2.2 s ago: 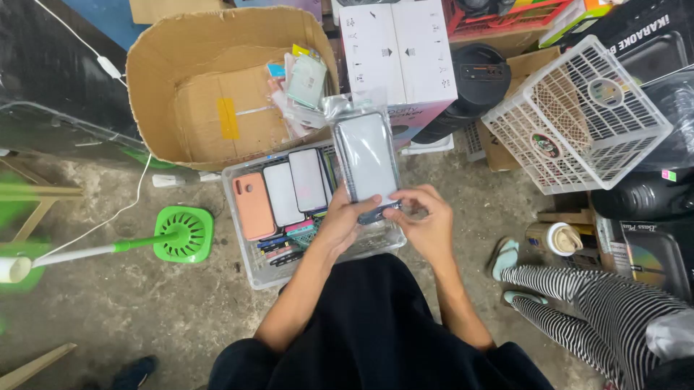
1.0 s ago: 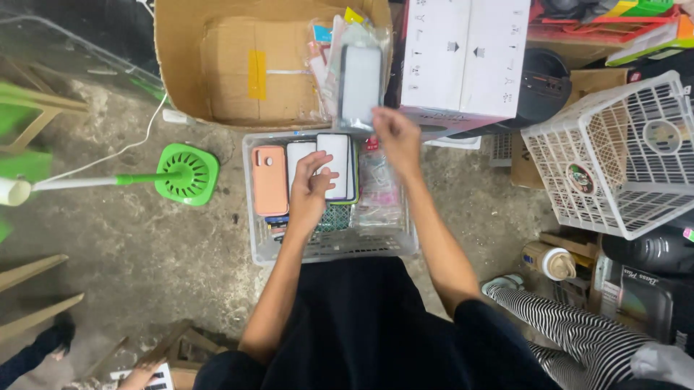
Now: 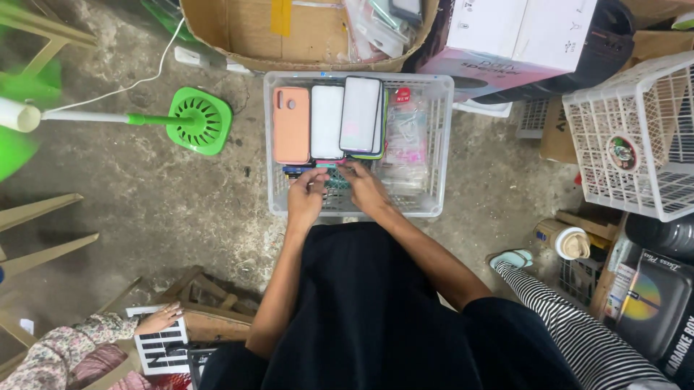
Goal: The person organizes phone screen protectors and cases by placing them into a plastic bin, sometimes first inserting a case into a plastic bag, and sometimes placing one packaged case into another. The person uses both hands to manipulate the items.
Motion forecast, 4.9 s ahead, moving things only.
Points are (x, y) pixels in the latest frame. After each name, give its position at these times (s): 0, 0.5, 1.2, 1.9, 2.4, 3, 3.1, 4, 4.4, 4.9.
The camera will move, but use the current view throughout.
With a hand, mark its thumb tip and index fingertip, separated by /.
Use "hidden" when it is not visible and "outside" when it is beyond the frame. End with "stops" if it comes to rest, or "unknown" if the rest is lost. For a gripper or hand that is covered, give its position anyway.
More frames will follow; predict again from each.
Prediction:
teal-rimmed phone case: (329, 166) (328, 179) (387, 189) (414, 202) (439, 201) (468, 213) (467, 219) (445, 227) (440, 224) (429, 196)
clear plastic bag with red NEW label: (406, 134) (406, 134) (406, 134) (406, 134) (408, 149) (424, 131) (420, 125) (428, 142) (431, 136) (406, 128)
left hand: (321, 177)/(325, 169) (318, 193)/(324, 184) (351, 191)/(345, 174) (382, 185)/(383, 179) (378, 184)/(382, 173) (435, 147)/(438, 123) (431, 142)/(435, 119) (453, 188)/(457, 144) (446, 182)/(450, 162) (424, 164)/(427, 140)
right hand: (356, 186)/(338, 165) (347, 182)/(340, 170) (412, 187)/(415, 174) (419, 187)/(425, 170) (445, 187)/(445, 176) (479, 195)/(493, 167) (477, 201)/(497, 171) (453, 210)/(497, 171) (457, 212)/(506, 171) (432, 228)/(430, 209)

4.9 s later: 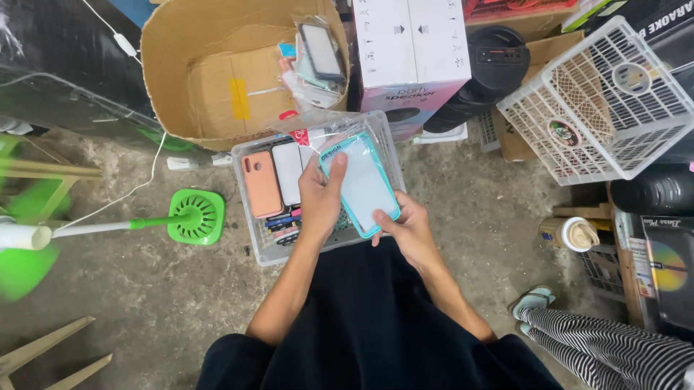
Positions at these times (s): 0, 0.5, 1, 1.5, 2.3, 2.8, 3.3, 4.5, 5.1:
teal-rimmed phone case: (361, 184) (357, 200) (345, 180) (357, 154) (310, 170) (337, 164) (332, 127) (325, 49) (325, 49)
clear plastic bag with red NEW label: (332, 143) (307, 158) (306, 141) (352, 140) (302, 168) (331, 156) (330, 113) (324, 44) (324, 44)
pink-rimmed phone case with QR sticker: (305, 209) (305, 209) (305, 209) (305, 209) (305, 209) (305, 209) hidden (296, 208) (336, 207)
left hand: (342, 156)/(343, 142) (321, 176)/(327, 124) (359, 190)/(361, 145) (386, 224)/(397, 188) (336, 175)/(327, 171) (361, 183)/(322, 163) (332, 173)/(304, 151) (288, 231)/(288, 220) (318, 218)/(320, 212)
right hand: (375, 212)/(371, 199) (377, 221)/(367, 208) (379, 223)/(385, 186) (384, 205)/(393, 178) (372, 205)/(369, 175) (375, 179)/(372, 172) (354, 145)/(359, 125) (323, 225)/(303, 214) (353, 206)/(343, 201)

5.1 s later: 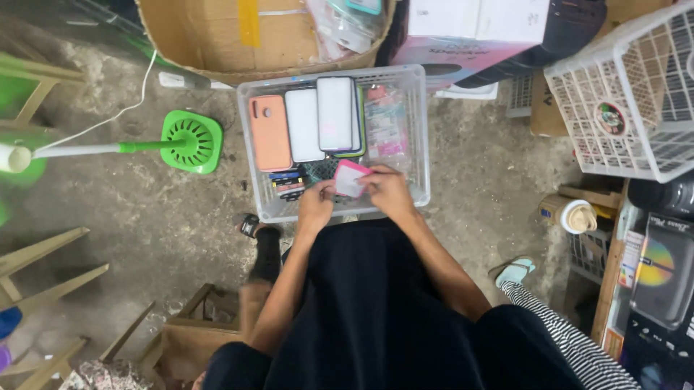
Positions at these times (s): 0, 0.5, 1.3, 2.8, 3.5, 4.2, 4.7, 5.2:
pink-rimmed phone case with QR sticker: (351, 179) (477, 177) (448, 236) (440, 159) (479, 193) (446, 217) (414, 253) (407, 232)
clear plastic bag with pale pink header: (386, 128) (400, 125) (432, 128) (254, 111) (307, 98) (343, 96) (350, 117) (385, 149)
left hand: (330, 188)/(333, 182) (392, 168)/(399, 146) (423, 198)/(438, 184) (310, 134)/(326, 97) (356, 127)/(372, 99) (392, 144)/(410, 119) (383, 203)/(428, 153) (402, 217)/(440, 178)
right hand: (371, 185)/(361, 177) (506, 173)/(519, 176) (441, 176)/(435, 170) (450, 187)/(465, 168) (470, 225)/(521, 212) (440, 245)/(487, 228) (415, 269)/(449, 247) (409, 272)/(440, 235)

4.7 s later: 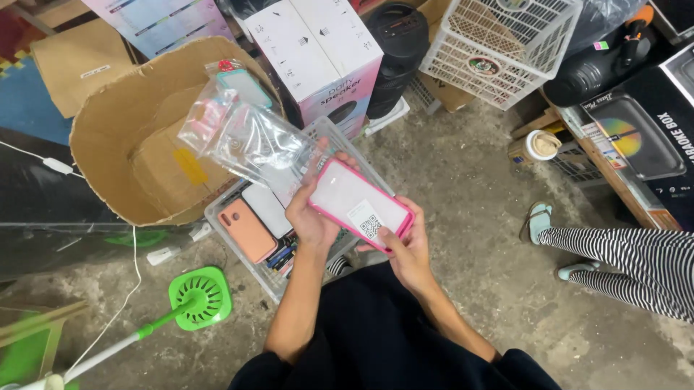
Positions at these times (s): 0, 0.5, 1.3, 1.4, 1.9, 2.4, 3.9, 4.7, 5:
pink-rimmed phone case with QR sticker: (360, 205) (352, 198) (298, 188) (276, 190) (244, 185) (243, 172) (230, 100) stops
clear plastic bag with pale pink header: (255, 144) (297, 151) (288, 175) (263, 176) (235, 178) (235, 161) (228, 100) stops
left hand: (313, 183)/(324, 140) (336, 188)/(348, 152) (322, 207)/(333, 200) (305, 208)/(314, 200) (278, 206)/(267, 190) (277, 207)/(274, 181) (256, 154)/(258, 137) (275, 269)/(280, 259) (271, 290)/(273, 279)
right hand: (384, 228)/(397, 197) (387, 238)/(390, 198) (345, 228)/(336, 210) (330, 227)/(320, 215) (291, 236)/(295, 209) (288, 215)/(283, 206) (320, 156)/(317, 142) (298, 264)/(297, 258) (297, 275)/(291, 267)

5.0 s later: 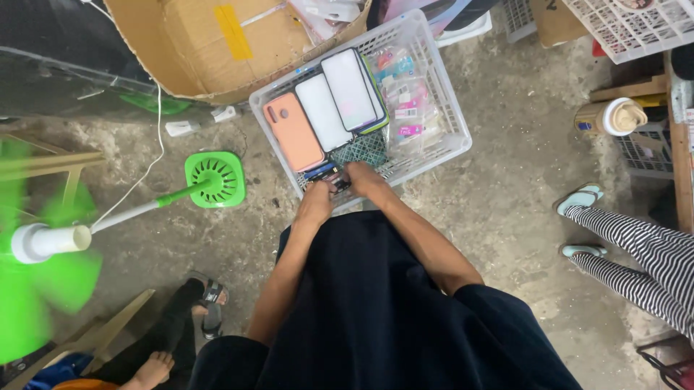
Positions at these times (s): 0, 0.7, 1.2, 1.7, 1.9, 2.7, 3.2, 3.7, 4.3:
black-rimmed phone case with red accents: hidden (339, 179) (370, 163) (486, 133) (480, 141) (492, 137) (446, 144) (442, 139) (410, 145)
clear plastic bag with magenta sticker: (408, 108) (408, 108) (408, 108) (408, 108) (408, 108) (433, 81) (349, 21) (319, 43) (372, 45)
left hand: (329, 198)/(332, 188) (337, 198)/(333, 181) (358, 167)/(350, 155) (402, 146)/(395, 143) (395, 143)/(386, 137) (441, 149)/(446, 131) (403, 87)/(396, 70) (370, 85)/(394, 71) (409, 115)/(419, 96)
right hand: (351, 189)/(347, 179) (359, 185)/(346, 174) (371, 170)/(376, 155) (480, 140)/(483, 135) (477, 146)/(478, 141) (490, 147)/(493, 130) (453, 156)/(478, 111) (449, 152)/(486, 120) (425, 156)/(462, 130)

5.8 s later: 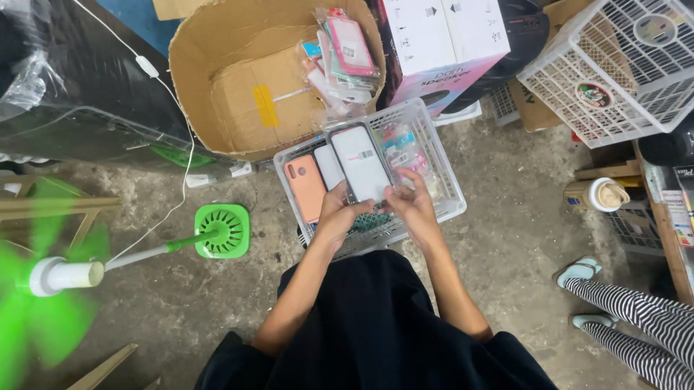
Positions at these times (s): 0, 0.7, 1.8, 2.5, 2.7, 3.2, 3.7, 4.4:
black-rimmed phone case with red accents: (360, 165) (355, 56) hidden (377, 58) stops
clear plastic bag with magenta sticker: (356, 155) (350, 52) hidden (383, 57) stops
black-rimmed translucent phone case: hidden hidden (335, 226) (384, 194) (408, 180) (429, 177) (433, 217) (429, 199)
clear plastic bag with magenta sticker and barcode: (409, 163) (409, 163) (409, 163) (409, 163) (409, 163) (398, 127) (416, 110) (312, 94)
left hand: (371, 206)/(371, 182) (325, 200)/(328, 184) (316, 214)/(318, 200) (367, 209)/(363, 196) (362, 211)/(362, 194) (373, 191)/(378, 180) (398, 154)/(408, 141) (344, 146)/(360, 129)
right hand: (387, 192)/(395, 169) (370, 90)/(392, 77) (349, 227)/(348, 219) (387, 199)/(388, 189) (414, 178)/(421, 168) (439, 177)/(439, 166) (453, 213)/(451, 198) (444, 196)/(449, 169)

